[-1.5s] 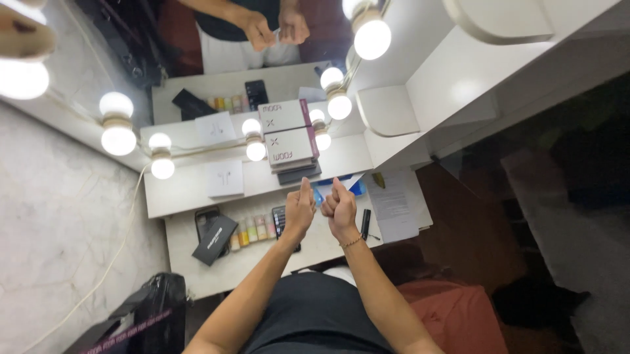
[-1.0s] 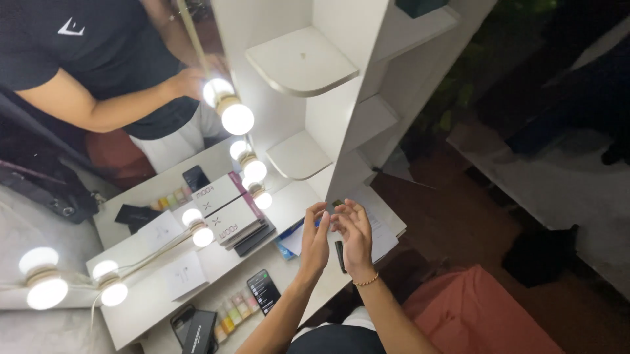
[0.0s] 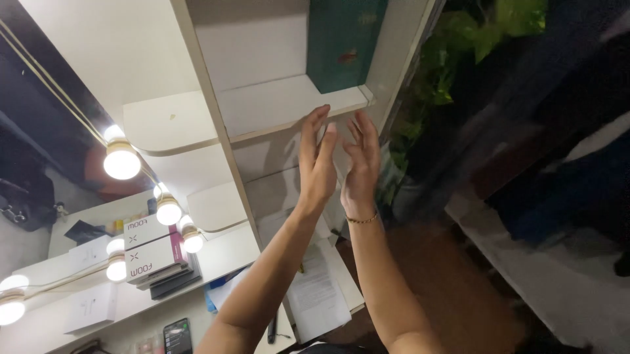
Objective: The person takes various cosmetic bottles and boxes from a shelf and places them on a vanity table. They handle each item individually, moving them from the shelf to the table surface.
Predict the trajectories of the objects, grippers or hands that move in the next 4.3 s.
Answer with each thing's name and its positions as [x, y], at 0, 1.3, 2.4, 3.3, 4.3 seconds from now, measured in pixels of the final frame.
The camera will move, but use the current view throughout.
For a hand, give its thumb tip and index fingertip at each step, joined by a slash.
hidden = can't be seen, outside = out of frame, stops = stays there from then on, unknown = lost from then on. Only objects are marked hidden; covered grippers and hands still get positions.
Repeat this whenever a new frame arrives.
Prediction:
small black product box: hidden outside outside outside [332, 200]
left hand: [331, 127]/[326, 108] [340, 62]/[317, 36] outside outside [322, 207]/[300, 175]
right hand: [346, 142]/[362, 111] [337, 88]/[364, 56] outside outside [344, 197]/[342, 168]

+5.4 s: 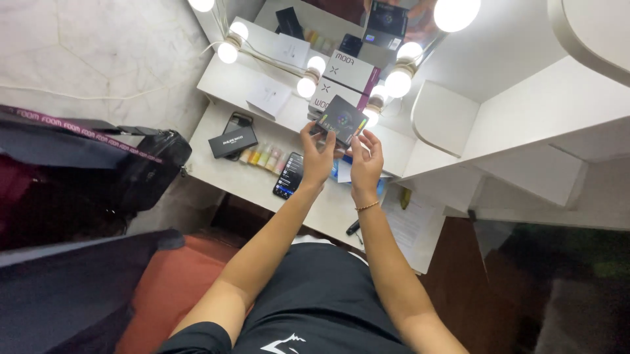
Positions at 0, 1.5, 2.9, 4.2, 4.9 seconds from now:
small black product box: [341, 121] [336, 93] stops
green Jean Paul Gaultier perfume box: outside outside outside outside [476, 222]
left hand: [334, 131]/[317, 123] [434, 181]/[450, 167] outside outside [479, 231]/[460, 176]
right hand: [355, 138]/[365, 132] [434, 197]/[470, 192] outside outside [504, 233]/[523, 207]

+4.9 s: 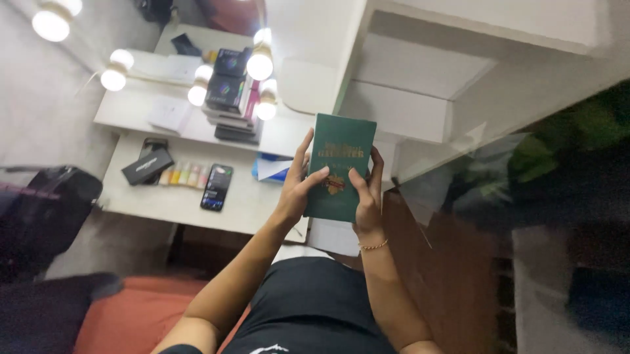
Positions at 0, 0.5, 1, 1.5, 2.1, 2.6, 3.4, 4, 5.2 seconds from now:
green Jean Paul Gaultier perfume box: [341, 168] [253, 178] [181, 171] [149, 121] [150, 99] stops
left hand: [330, 171]/[311, 129] [237, 176]/[223, 162] [157, 174]/[150, 168] [138, 121]/[132, 134] [140, 114]/[148, 123] [186, 155]/[195, 158] [190, 186]/[195, 186] [193, 189]/[198, 189] [182, 169]/[185, 164]
right hand: [356, 168]/[374, 143] [261, 180]/[269, 161] [184, 170]/[198, 156] [156, 126]/[192, 133] [169, 124]/[180, 117] [195, 165]/[197, 158] [204, 215]/[206, 196] [204, 215]/[205, 197] [215, 166]/[208, 185]

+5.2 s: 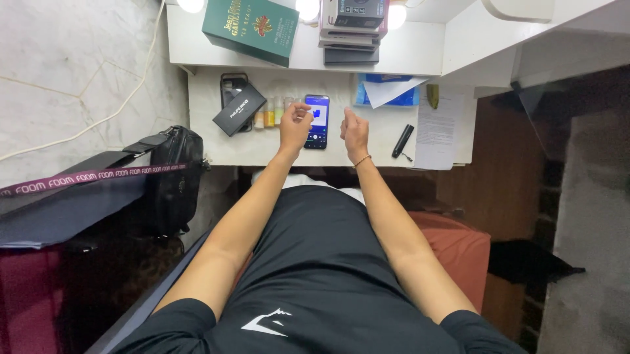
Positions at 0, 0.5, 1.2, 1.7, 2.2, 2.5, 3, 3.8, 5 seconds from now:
left hand: [309, 117]/[310, 110] [311, 100]/[309, 120] [457, 122]/[434, 145] [575, 234]/[538, 245] [574, 316]/[586, 313] [590, 340]/[601, 345] outside outside outside
right hand: [346, 107]/[346, 132] [352, 110]/[357, 96] [498, 164]/[476, 164] [562, 282]/[545, 282] [552, 327]/[567, 344] outside outside outside outside

